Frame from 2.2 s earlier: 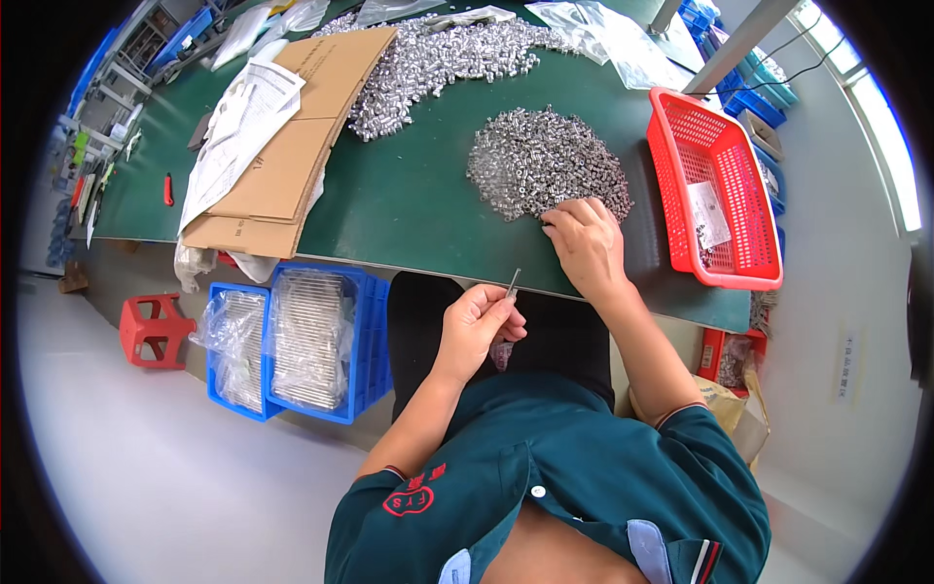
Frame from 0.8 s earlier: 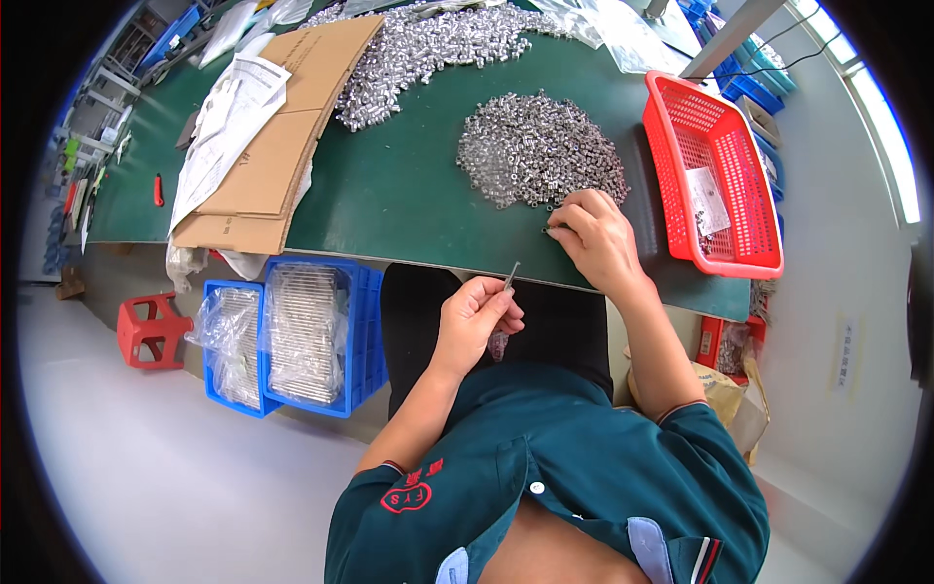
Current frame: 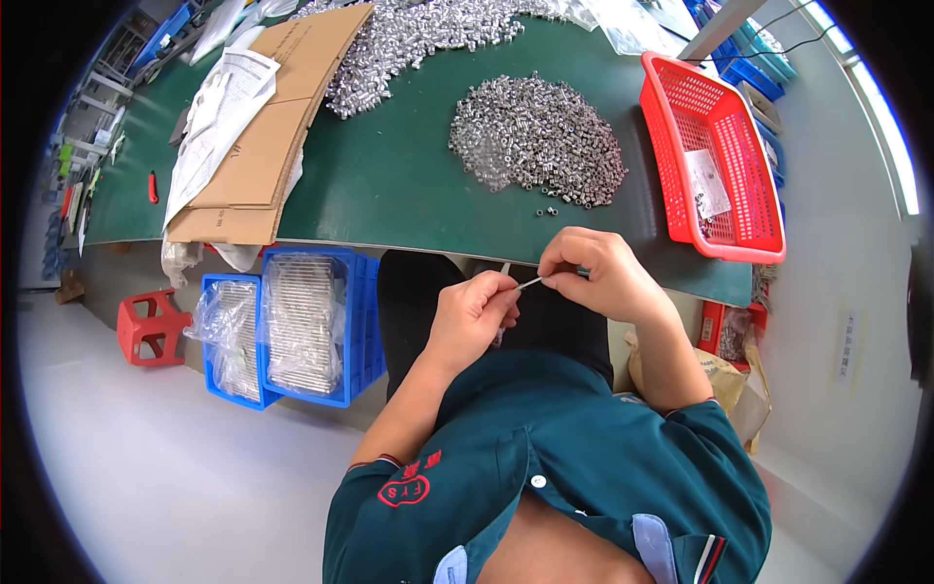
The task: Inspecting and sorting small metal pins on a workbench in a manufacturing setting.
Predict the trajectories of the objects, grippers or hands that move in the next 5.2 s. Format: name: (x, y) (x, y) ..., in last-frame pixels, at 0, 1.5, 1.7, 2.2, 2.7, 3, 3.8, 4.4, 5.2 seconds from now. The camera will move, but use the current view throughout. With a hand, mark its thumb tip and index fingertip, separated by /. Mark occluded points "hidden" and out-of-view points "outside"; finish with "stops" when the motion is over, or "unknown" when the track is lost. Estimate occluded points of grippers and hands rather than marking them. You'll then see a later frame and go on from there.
small metal ring: (552, 212) (552, 212) (552, 212) (552, 212) (552, 212) (552, 212) (538, 251) hidden hidden
right hand: (553, 277)/(554, 269) (553, 244)/(550, 248) (553, 254)/(550, 262) (553, 267)/(551, 272) (544, 263)/(538, 276) (533, 276)/(527, 266) (548, 246)/(546, 240) (548, 266)/(546, 261) (554, 246)/(547, 226)

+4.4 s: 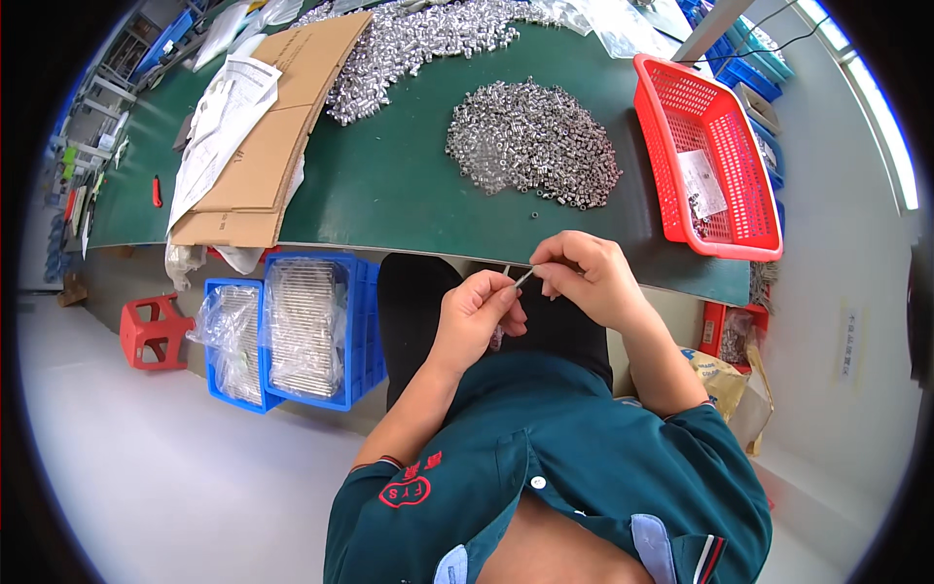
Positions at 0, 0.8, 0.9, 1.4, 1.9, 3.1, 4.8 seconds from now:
small metal ring: (534, 215) (534, 215) (534, 215) (524, 247) hidden hidden hidden
right hand: (541, 267)/(540, 262) (548, 247)/(541, 228) (550, 228)/(547, 208) (535, 245)/(531, 239) (540, 270)/(538, 264) (544, 271)/(536, 275) (547, 221)/(548, 212)

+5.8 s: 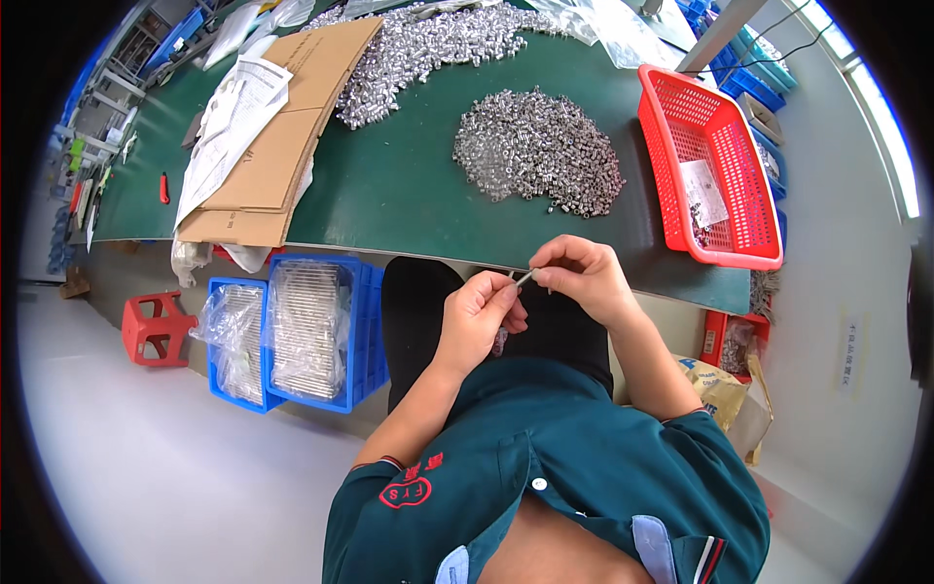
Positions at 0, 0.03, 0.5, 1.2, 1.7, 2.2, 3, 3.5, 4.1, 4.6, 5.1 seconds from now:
thin metal rod: (522, 279) (522, 279) (520, 275) (517, 271) (523, 279) (526, 284) (523, 272) (530, 287) (565, 241) (704, 183) (700, 180)
left hand: (512, 287)/(518, 291) (512, 288)/(518, 292) (507, 285)/(515, 289) (504, 284)/(510, 287) (509, 288)/(515, 291) (510, 291)/(515, 292) (510, 285)/(517, 291) (520, 293)/(527, 303) (544, 244)/(558, 238) (700, 171)/(703, 169) (702, 171)/(706, 164)
right hand: (538, 275)/(535, 264) (537, 278)/(536, 267) (556, 253)/(554, 237) (548, 239)/(549, 240) (547, 256)/(544, 262) (546, 264)/(546, 271) (544, 252)/(533, 248) (540, 273)/(540, 269) (593, 245)/(593, 232) (701, 205)/(707, 189) (707, 194)/(714, 183)

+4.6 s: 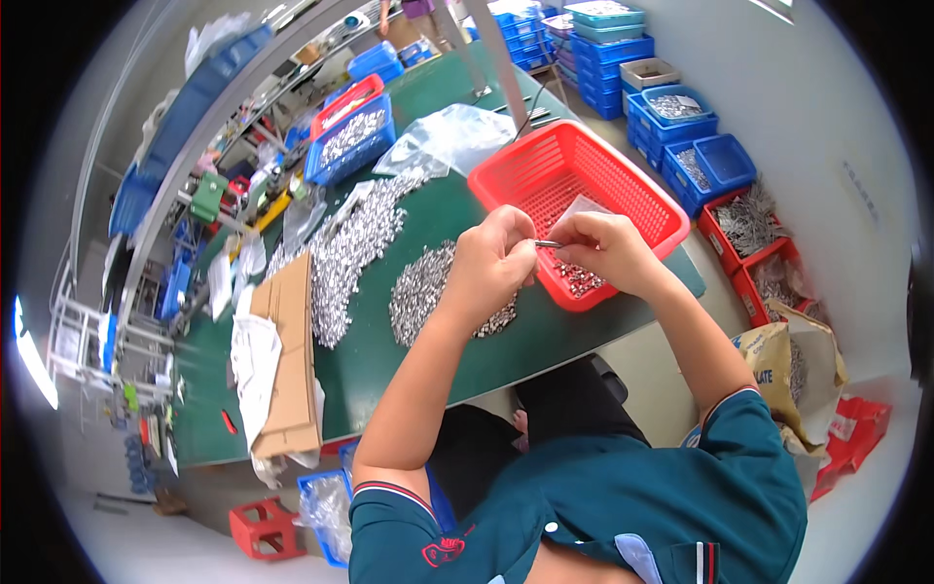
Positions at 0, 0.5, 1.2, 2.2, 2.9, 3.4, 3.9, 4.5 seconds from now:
thin metal rod: (546, 244) (540, 246) (532, 248) (463, 403) (468, 401) (473, 403) (468, 381) (463, 354)
left hand: (526, 244)/(531, 238) (546, 229)/(550, 218) (518, 258)/(526, 253) (466, 414)/(470, 412) (470, 414)/(472, 411) (475, 415)/(477, 412) unknown
right hand: (563, 258)/(559, 241) (568, 241)/(566, 227) (556, 238)/(559, 232) (492, 339)/(491, 333) (495, 342)/(496, 338) (490, 344)/(489, 340) (486, 341)/(484, 339) (477, 347)/(478, 341)

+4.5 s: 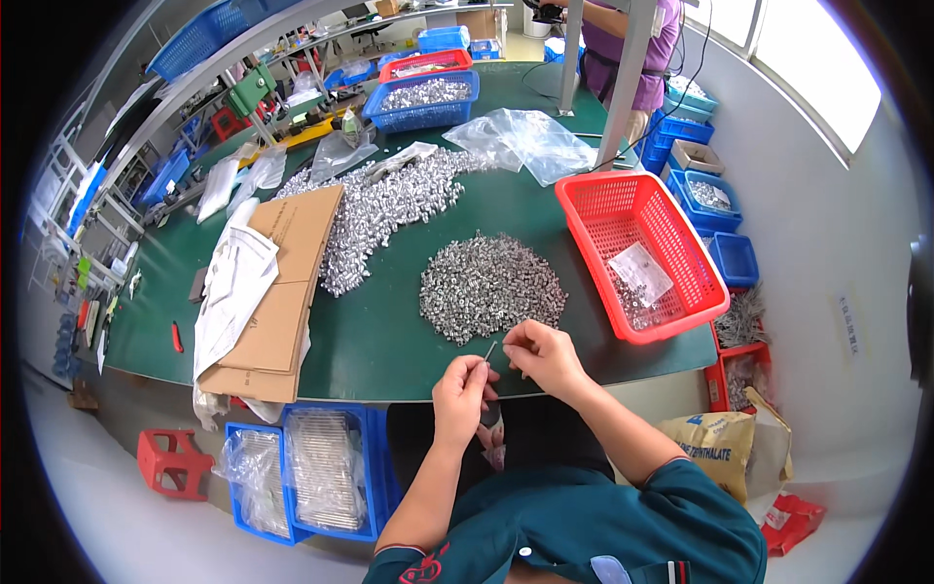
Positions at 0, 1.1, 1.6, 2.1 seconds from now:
thin metal rod: (489, 352) (496, 366) (497, 378) (499, 391)
left hand: (482, 366)/(489, 367) (486, 376)/(491, 378) (484, 389)/(488, 391) (491, 396)/(498, 401)
right hand: (507, 349)/(508, 344) (513, 358)/(512, 354) (511, 373)/(510, 369) (512, 387)/(512, 378)

